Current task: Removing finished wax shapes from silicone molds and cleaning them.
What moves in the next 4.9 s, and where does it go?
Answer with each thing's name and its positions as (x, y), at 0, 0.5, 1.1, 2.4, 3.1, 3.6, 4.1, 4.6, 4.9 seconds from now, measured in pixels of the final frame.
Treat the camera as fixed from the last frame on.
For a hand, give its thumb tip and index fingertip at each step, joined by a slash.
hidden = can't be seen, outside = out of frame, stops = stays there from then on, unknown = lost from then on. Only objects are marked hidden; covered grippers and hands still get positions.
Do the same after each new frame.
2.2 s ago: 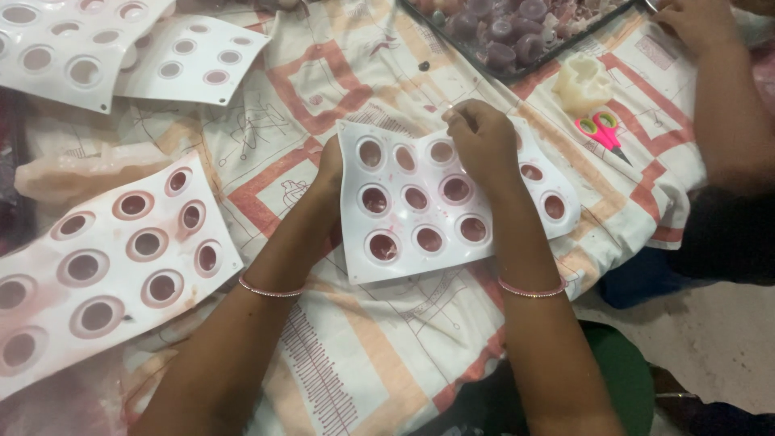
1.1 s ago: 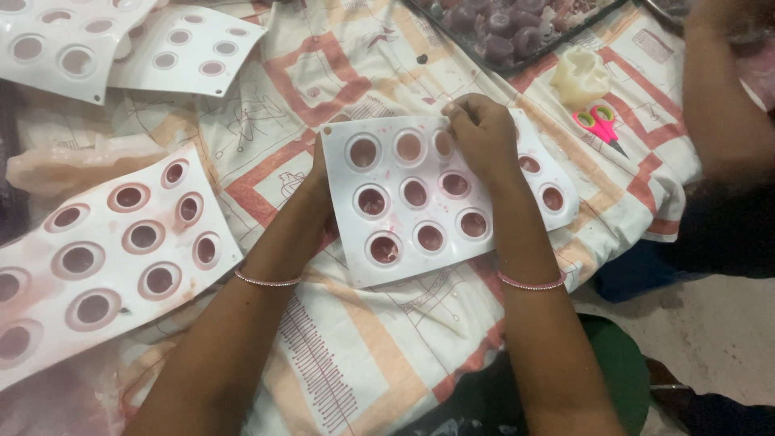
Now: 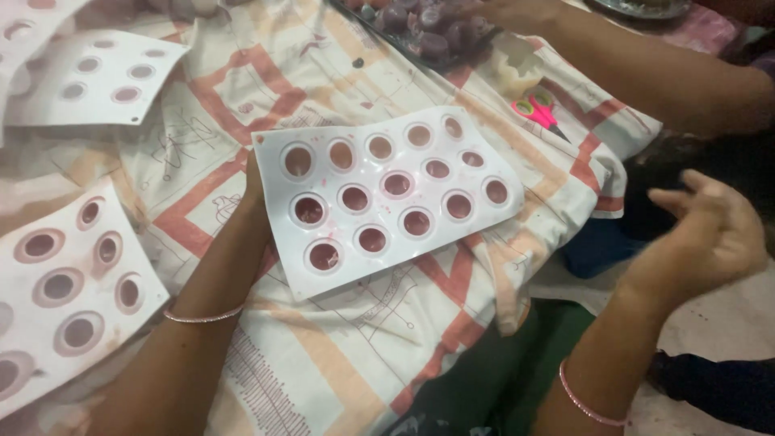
white silicone mold with fifteen round cavities: (390, 194) (384, 179) (399, 185) (404, 178) (393, 194) (402, 199) (392, 191) (397, 183) (404, 201)
round pink wax shape: (323, 256) (318, 239) (331, 247) (335, 242) (330, 256) (339, 259) (329, 256) (332, 246) (337, 264)
left hand: (306, 180)/(321, 184) (303, 184)/(319, 187) (310, 179)/(327, 183) (293, 132)/(317, 133) (301, 127)/(331, 131) (299, 132)/(327, 129) stops
right hand: (717, 189)/(722, 183) (509, 160)/(568, 98) (504, 180)/(523, 156) (322, 292)/(322, 246) (450, 182)/(515, 121) (517, 172)/(612, 136) (481, 165)/(559, 127) (460, 157)/(540, 94) (447, 182)/(497, 128)

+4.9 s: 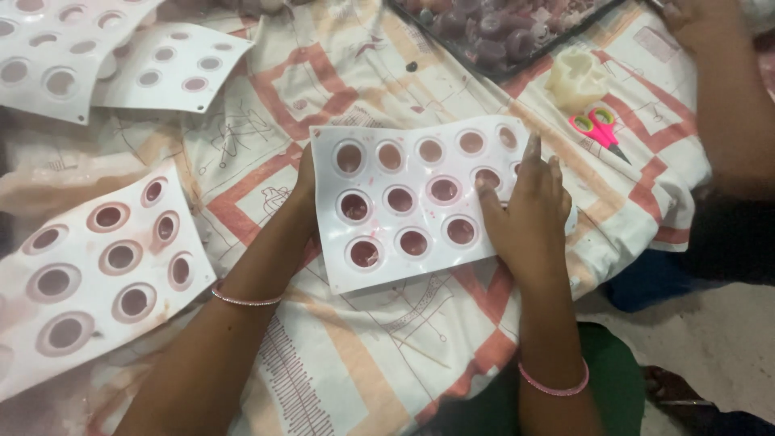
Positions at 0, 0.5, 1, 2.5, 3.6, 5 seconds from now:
white silicone mold with fifteen round cavities: (436, 197) (436, 191) (439, 171) (411, 177) (411, 170) (420, 178)
round pink wax shape: (363, 253) (361, 246) (370, 228) hidden (356, 216) (377, 215)
left hand: (338, 119)/(361, 122) (337, 119)/(359, 122) (323, 144)/(343, 151) (335, 109)/(329, 94) (341, 248)/(327, 218) (359, 243)/(352, 238)
right hand: (481, 182)/(539, 132) (474, 185)/(518, 140) (495, 156)/(561, 107) (370, 221)/(370, 210) (375, 246)/(377, 210) (398, 241)/(408, 225)

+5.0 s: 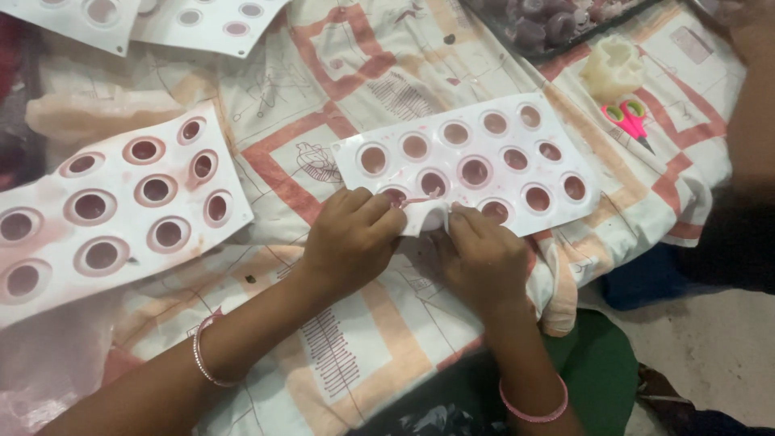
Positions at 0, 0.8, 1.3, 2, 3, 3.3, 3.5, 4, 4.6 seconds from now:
white silicone mold with fifteen round cavities: (466, 170) (458, 178) (448, 183) (458, 179) (457, 181) (449, 182) (461, 181) (458, 174) (453, 172)
round pink wax shape: (418, 202) (412, 193) (395, 233) (395, 228) (384, 235) (376, 240) (388, 242) (451, 200) outside
left hand: (397, 230)/(393, 224) (398, 238)/(389, 239) (383, 256)/(372, 230) (394, 229)/(383, 206) (395, 241)/(369, 219) (372, 213)/(367, 218) (379, 208)/(379, 217) (399, 225)/(376, 228) (401, 214)/(374, 219)
right hand: (435, 231)/(448, 215) (427, 224)/(453, 243) (413, 255)/(439, 246) (441, 244)/(445, 226) (423, 274)/(431, 232) (396, 268)/(420, 220) (380, 272)/(397, 212) (443, 216)/(437, 176) (471, 178)/(476, 141)

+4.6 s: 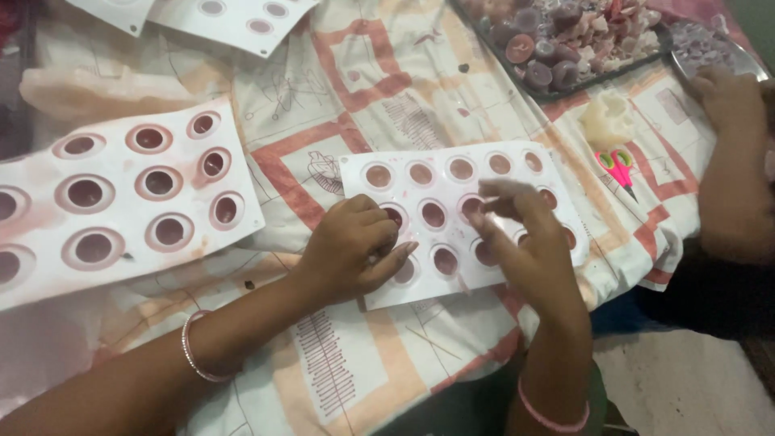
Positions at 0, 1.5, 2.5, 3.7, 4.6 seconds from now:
left hand: (411, 251)/(383, 252) (421, 296)/(435, 243) (414, 287)/(428, 235) (406, 251)/(416, 220) (399, 255)/(406, 223)
right hand: (481, 225)/(489, 190) (486, 289)/(478, 267) (495, 275)/(489, 239) (438, 270)/(462, 244) (425, 271)/(465, 269)

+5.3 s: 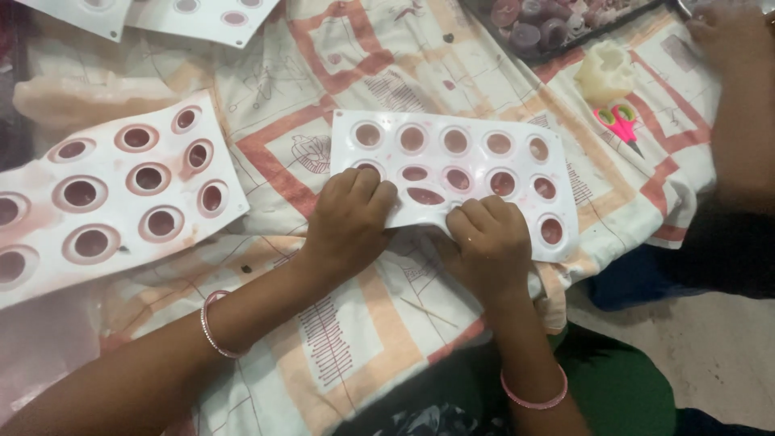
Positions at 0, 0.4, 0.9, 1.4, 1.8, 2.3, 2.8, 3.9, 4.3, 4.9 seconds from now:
left hand: (395, 218)/(389, 194) (410, 234)/(387, 215) (401, 234)/(383, 218) (398, 231)/(381, 222) (396, 232)/(384, 223) (403, 243)/(392, 208) (404, 238)/(389, 220) (400, 240)/(395, 197) (396, 238)/(393, 209) (393, 238)/(391, 217)
right hand: (427, 233)/(455, 234) (425, 221)/(461, 234) (434, 240)/(458, 231) (436, 230)/(463, 242) (434, 228)/(462, 239) (428, 238)/(458, 234) (428, 226)/(457, 239) (427, 231)/(452, 190) (431, 234)/(464, 196) (436, 235)/(461, 205)

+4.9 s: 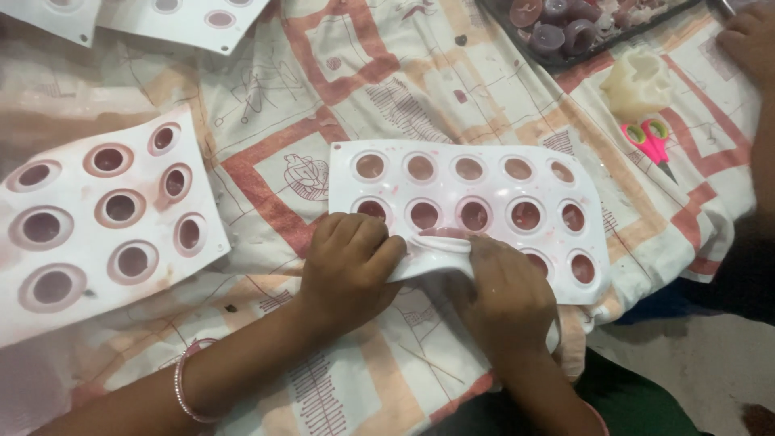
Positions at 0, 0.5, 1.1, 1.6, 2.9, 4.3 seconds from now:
left hand: (400, 275)/(398, 254) (403, 289)/(395, 259) (398, 281)/(387, 258) (405, 280)/(404, 233) (410, 286)/(411, 242) (410, 287)/(416, 255)
right hand: (448, 272)/(479, 239) (444, 285)/(473, 255) (429, 293)/(465, 262) (434, 297)/(463, 250) (435, 278)/(449, 268) (443, 303)/(459, 264)

